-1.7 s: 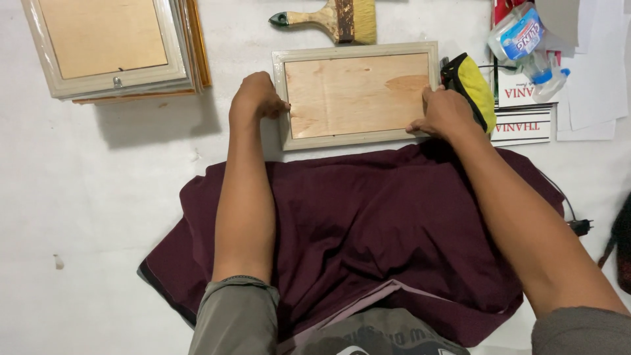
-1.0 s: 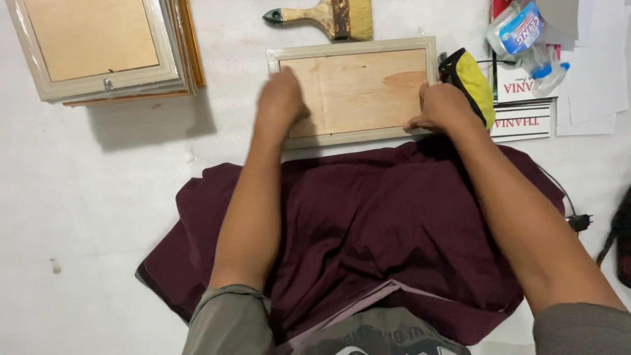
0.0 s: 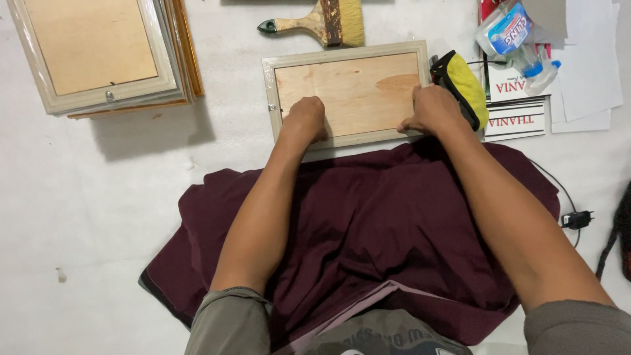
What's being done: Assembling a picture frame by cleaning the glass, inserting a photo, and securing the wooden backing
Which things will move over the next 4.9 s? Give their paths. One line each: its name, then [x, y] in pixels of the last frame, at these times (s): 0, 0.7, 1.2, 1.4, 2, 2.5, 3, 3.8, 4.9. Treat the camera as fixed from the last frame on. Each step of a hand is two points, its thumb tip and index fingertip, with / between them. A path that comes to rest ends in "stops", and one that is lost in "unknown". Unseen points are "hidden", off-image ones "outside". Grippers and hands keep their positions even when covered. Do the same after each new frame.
left hand: [322, 138]/[314, 119] [319, 132]/[315, 121] [322, 130]/[306, 122] [280, 98]/[262, 96] [279, 94]/[258, 100] [278, 99]/[259, 105] [280, 100]/[260, 108] [280, 118]/[263, 126] [288, 93]/[271, 109]
right hand: [401, 129]/[419, 93] [401, 127]/[419, 91] [400, 129]/[418, 93] [415, 101]/[428, 85] [416, 94]/[417, 69] [412, 102]/[409, 73] [410, 98]/[415, 73] [431, 106]/[425, 106] [425, 96]/[427, 92]

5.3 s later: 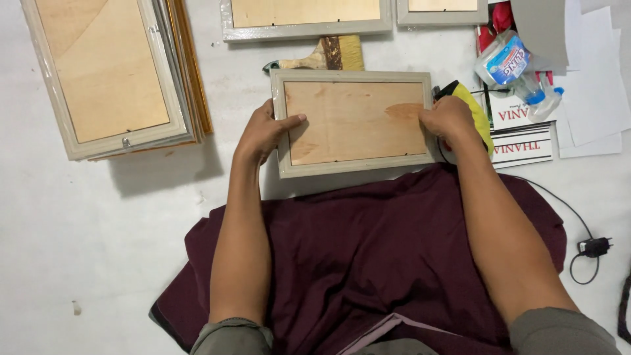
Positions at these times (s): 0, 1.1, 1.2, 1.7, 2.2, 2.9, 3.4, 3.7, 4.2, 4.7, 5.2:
black picture frame with wooden backing and tulip print: [355, 121] [345, 113] [346, 113] [346, 111] [347, 112] [346, 113] [349, 111] [353, 97] [374, 133] [372, 189] [409, 125]
left hand: [306, 120]/[291, 110] [295, 111]/[284, 94] [293, 111]/[283, 96] [279, 122]/[284, 103] [281, 122]/[283, 102] [285, 116]/[285, 107] [293, 99]/[281, 106] [268, 95]/[264, 103] [290, 106]/[294, 107] [265, 90]/[304, 82] [282, 81]/[304, 96]
right hand: [420, 116]/[432, 117] [422, 119]/[428, 113] [419, 120]/[427, 114] [419, 120]/[429, 114] [418, 120]/[431, 112] [418, 119]/[430, 114] [419, 116]/[431, 120] [440, 85]/[451, 67] [522, 142]/[515, 125] [511, 268]/[513, 242] [552, 127]/[532, 116]

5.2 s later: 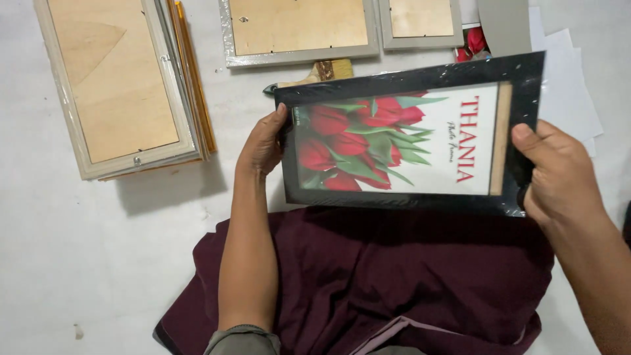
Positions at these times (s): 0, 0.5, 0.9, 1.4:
black picture frame with wooden backing and tulip print: [399, 138] [404, 70] [374, 19] [353, 6]
left hand: [282, 106]/[302, 118] [280, 104]/[303, 98] [305, 113]/[310, 100] [314, 111]/[315, 95]
right hand: [521, 130]/[503, 123] [414, 163]/[428, 157] [335, 174]/[341, 152] [362, 113]/[363, 101]

